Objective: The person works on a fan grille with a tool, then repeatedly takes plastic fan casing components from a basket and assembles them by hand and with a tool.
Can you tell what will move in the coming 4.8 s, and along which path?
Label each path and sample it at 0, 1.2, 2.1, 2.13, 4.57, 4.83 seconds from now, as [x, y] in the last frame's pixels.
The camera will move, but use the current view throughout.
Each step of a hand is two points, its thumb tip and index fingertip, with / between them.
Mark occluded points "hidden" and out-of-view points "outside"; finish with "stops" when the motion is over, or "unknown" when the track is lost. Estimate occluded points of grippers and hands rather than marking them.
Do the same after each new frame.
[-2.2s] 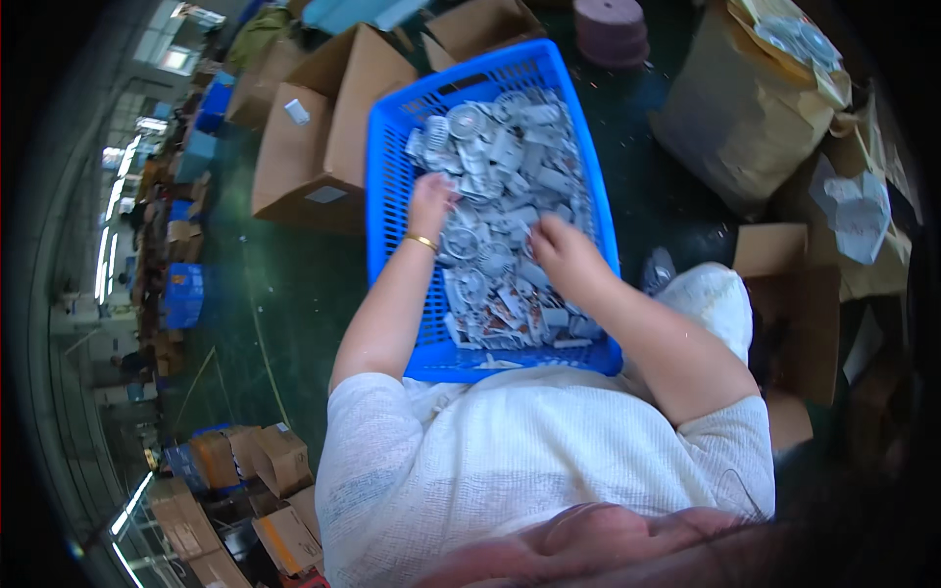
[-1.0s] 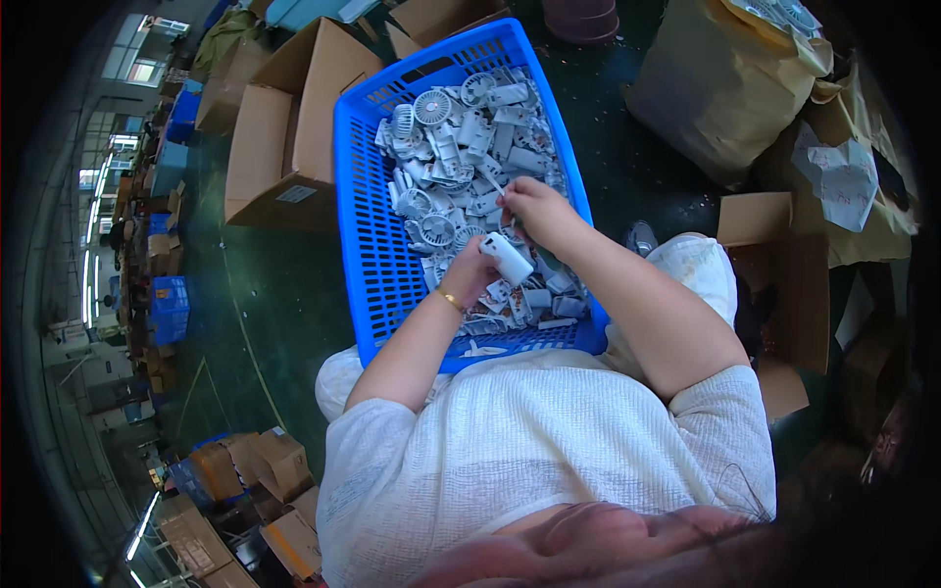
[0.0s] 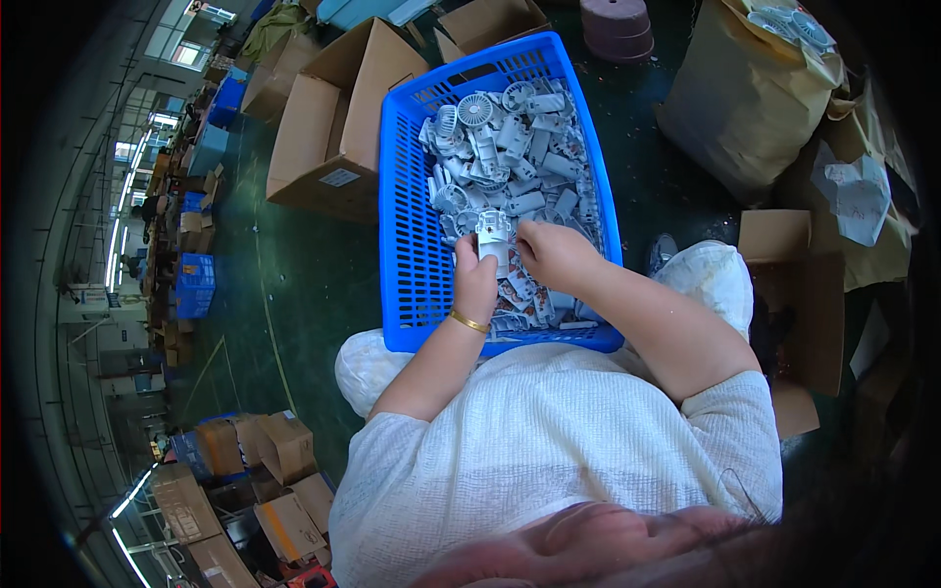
grey plastic fan casing: [494, 240] [490, 239] [496, 263] [489, 262] hidden hidden
left hand: [493, 255]/[486, 234] [487, 249]/[482, 236] [487, 264]/[486, 249] [485, 266]/[489, 252] [461, 251]/[461, 239] [476, 250]/[479, 239]
right hand: [523, 243]/[527, 241] [516, 243]/[519, 239] [524, 245]/[528, 244] [524, 248]/[528, 247] [513, 218]/[511, 224] [513, 215]/[508, 223]

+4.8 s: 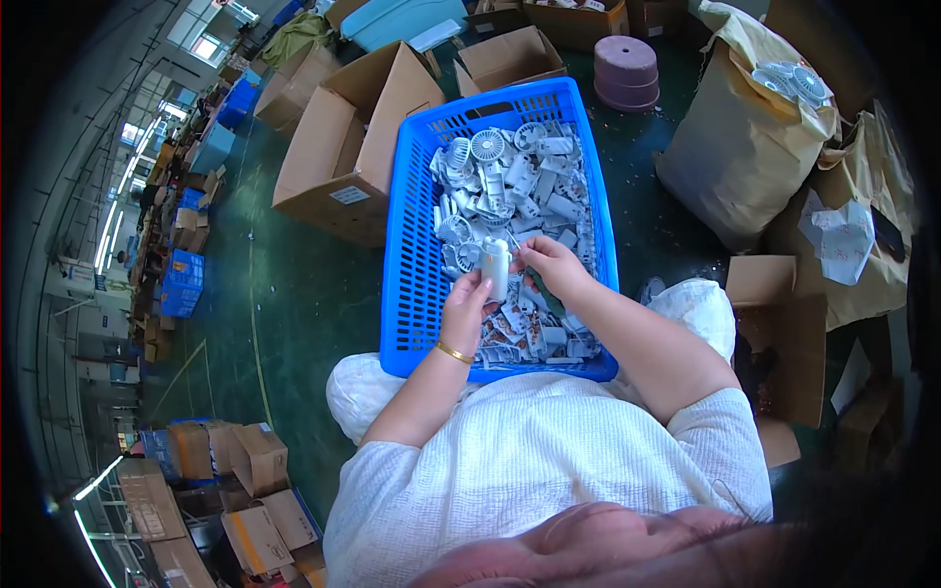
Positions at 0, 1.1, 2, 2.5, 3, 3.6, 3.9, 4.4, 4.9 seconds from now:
green-handled screwdriver: [541, 285] [520, 277] [514, 276] [523, 271] [552, 276] [558, 272] [559, 271] [542, 247] [537, 262]
grey plastic fan casing: [496, 269] [495, 273] [493, 272] [478, 279] hidden hidden hidden hidden hidden
left hand: [483, 280]/[486, 270] [494, 288]/[495, 273] [492, 283]/[488, 267] [470, 270]/[479, 268] [506, 237]/[512, 237] [569, 345]/[574, 334] [554, 322]/[553, 314] [513, 300]/[511, 293] [513, 285]/[515, 271]
right hand: [522, 249]/[516, 256] [519, 279]/[524, 279] [513, 277]/[514, 280] [522, 269]/[523, 273] [540, 230]/[535, 237] [553, 227]/[547, 232] [552, 230]/[546, 234] [522, 241]/[531, 241] [523, 262]/[526, 254]

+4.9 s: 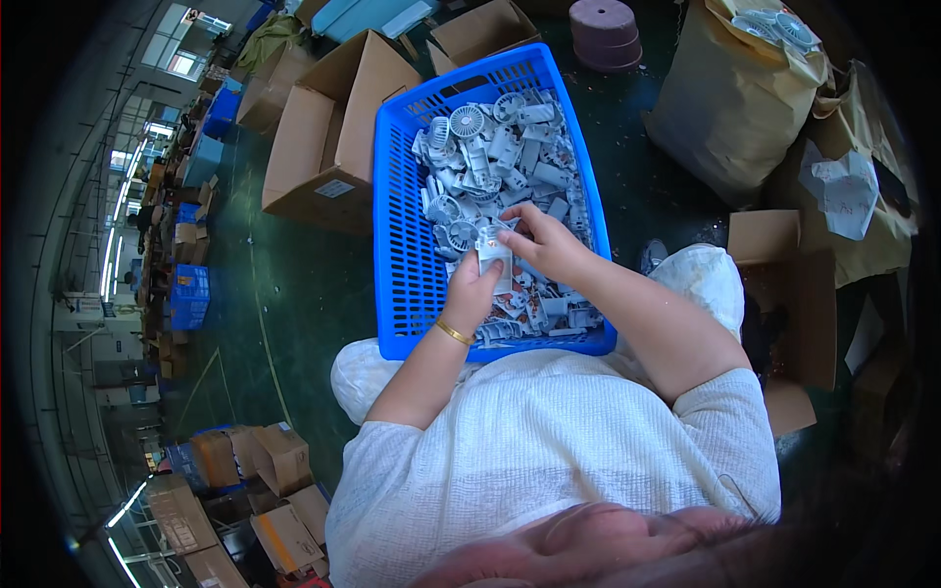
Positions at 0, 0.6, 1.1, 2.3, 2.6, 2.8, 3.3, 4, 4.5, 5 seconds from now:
green-handled screwdriver: [520, 235] [513, 252] [509, 250] [515, 246] [517, 244] [524, 230] [548, 241] [543, 233] [522, 223] [530, 226]
grey plastic fan casing: [494, 253] [485, 249] [483, 251] [483, 266] [314, 160] [312, 136] hidden hidden hidden hidden
grey plastic fan casing: hidden hidden hidden hidden hidden hidden hidden [521, 252] [502, 250] [507, 250]
left hand: [499, 261]/[501, 246] [488, 257]/[486, 247] [488, 256]/[488, 249] [481, 268]/[488, 262] [329, 181]/[334, 174] [418, 185]/[421, 183] [565, 311]/[571, 297] [513, 260]/[511, 248] [500, 275]/[491, 254] [512, 261]/[513, 242]
right hand: [505, 237]/[509, 227] [512, 256]/[515, 248] [507, 253]/[512, 251] [516, 246]/[518, 243] [517, 244]/[519, 243] [519, 220]/[520, 224] [537, 188]/[528, 194] [530, 196]/[523, 202] [506, 233]/[508, 225] [514, 241]/[514, 225]

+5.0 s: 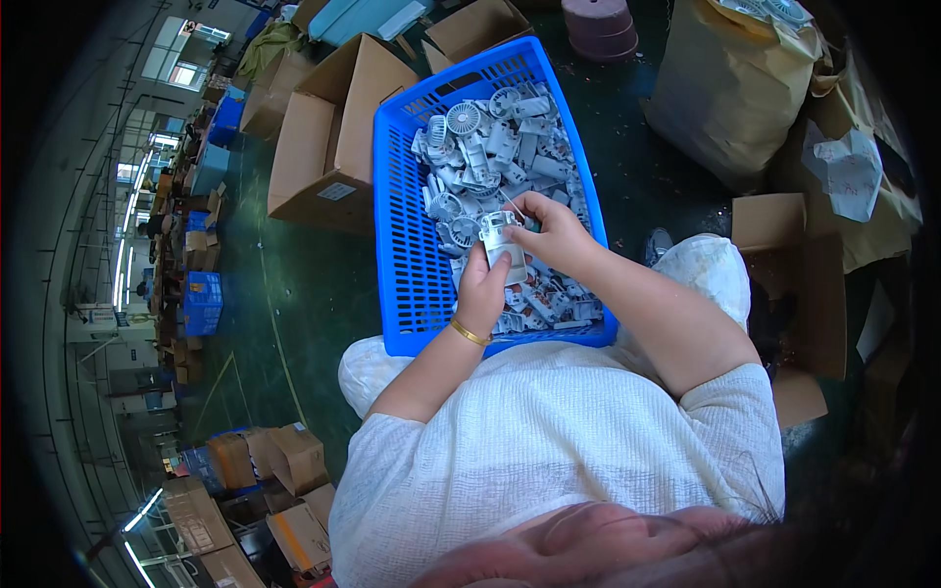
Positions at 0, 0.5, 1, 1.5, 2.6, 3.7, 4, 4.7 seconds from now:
green-handled screwdriver: [523, 219] [527, 225] [525, 243] [562, 226] [551, 236] [513, 251] stops
grey plastic fan casing: [501, 244] [500, 246] [298, 178] hidden hidden hidden hidden hidden
grey plastic fan casing: hidden hidden hidden hidden [488, 229] [480, 248] [485, 249] [477, 247]
left hand: [507, 255]/[508, 236] [507, 257]/[510, 242] [334, 183]/[350, 180] [567, 285]/[568, 274] [488, 242]/[468, 244] [488, 255]/[482, 240] [486, 258]/[477, 246] [478, 254]/[470, 243]
right hand: [508, 235]/[507, 219] [506, 236]/[506, 218] [506, 248]/[516, 231] [541, 171]/[538, 173] [526, 193]/[527, 198] [513, 252]/[514, 249] [512, 257]/[511, 254] [506, 250]/[508, 248]

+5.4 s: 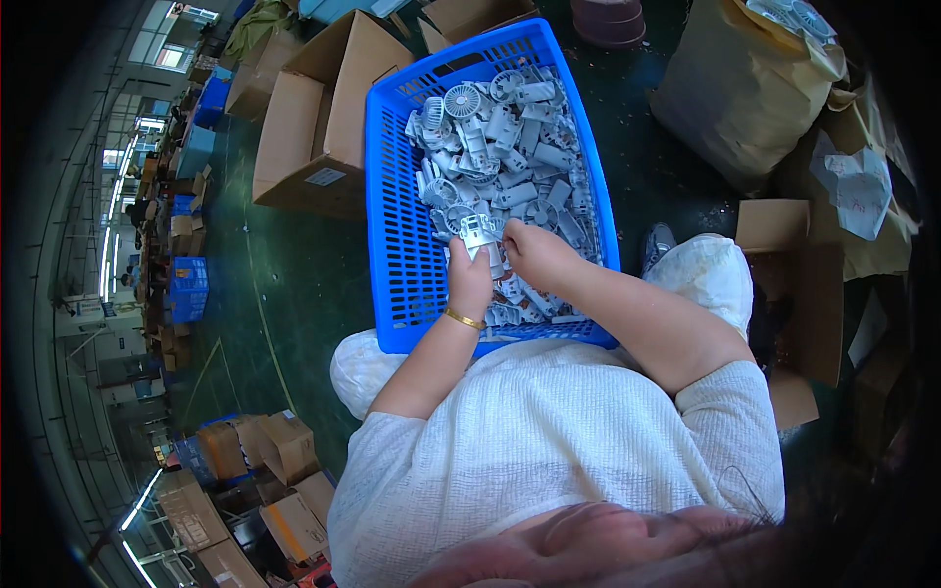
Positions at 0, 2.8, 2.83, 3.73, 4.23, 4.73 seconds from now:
green-handled screwdriver: [509, 243] [558, 230] [560, 229] [549, 217] [513, 244] [507, 247]
left hand: [484, 249]/[477, 234] [558, 245]/[557, 235] [558, 242]/[557, 234] [507, 247]/[495, 228] [499, 252]/[481, 231] [498, 252]/[484, 238]
right hand: [509, 243]/[512, 242] [551, 187]/[544, 188] [551, 187]/[544, 187] [535, 193]/[530, 197] [513, 249]/[516, 246] [507, 254]/[512, 249]

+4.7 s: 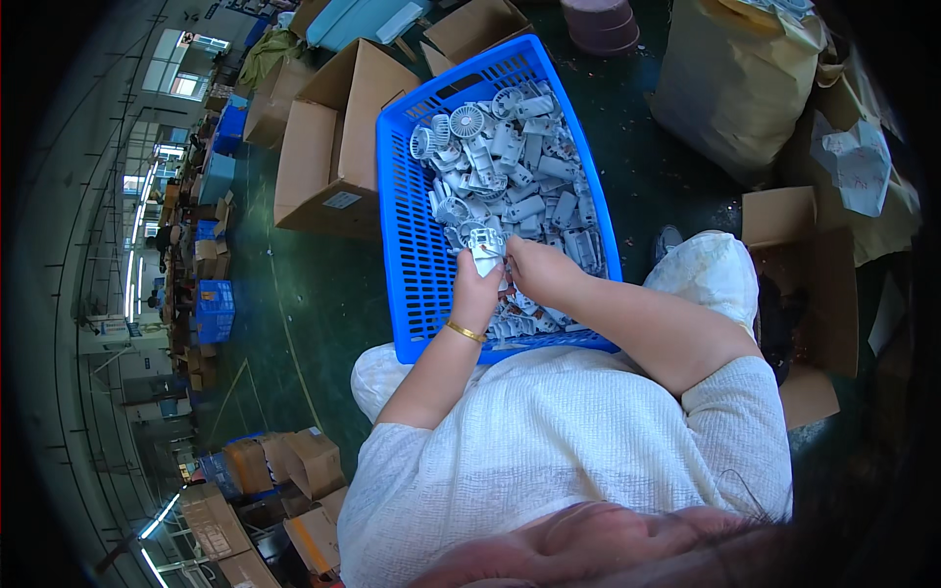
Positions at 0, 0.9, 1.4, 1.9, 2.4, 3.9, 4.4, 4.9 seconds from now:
green-handled screwdriver: [512, 257] [511, 254] [524, 253] [558, 227] [565, 229] [521, 250] [519, 265] [516, 258]
grey plastic fan casing: [487, 248] [485, 250] [481, 269] [329, 150] hidden hidden hidden hidden
grey plastic fan casing: hidden hidden hidden hidden hidden [507, 275] [496, 265] [491, 256]
left hand: [504, 263]/[491, 250] [504, 263]/[483, 245] [485, 272]/[482, 262] [421, 184]/[428, 184] [526, 229]/[529, 207] [515, 279]/[514, 258] [499, 273]/[493, 255] [498, 264]/[492, 250]
right hand: [511, 264]/[516, 259] [509, 261]/[516, 257] [524, 252]/[526, 251] [543, 186]/[539, 191] [559, 186]/[552, 189] [510, 253]/[509, 238] [524, 272]/[524, 259] [518, 262]/[522, 257]

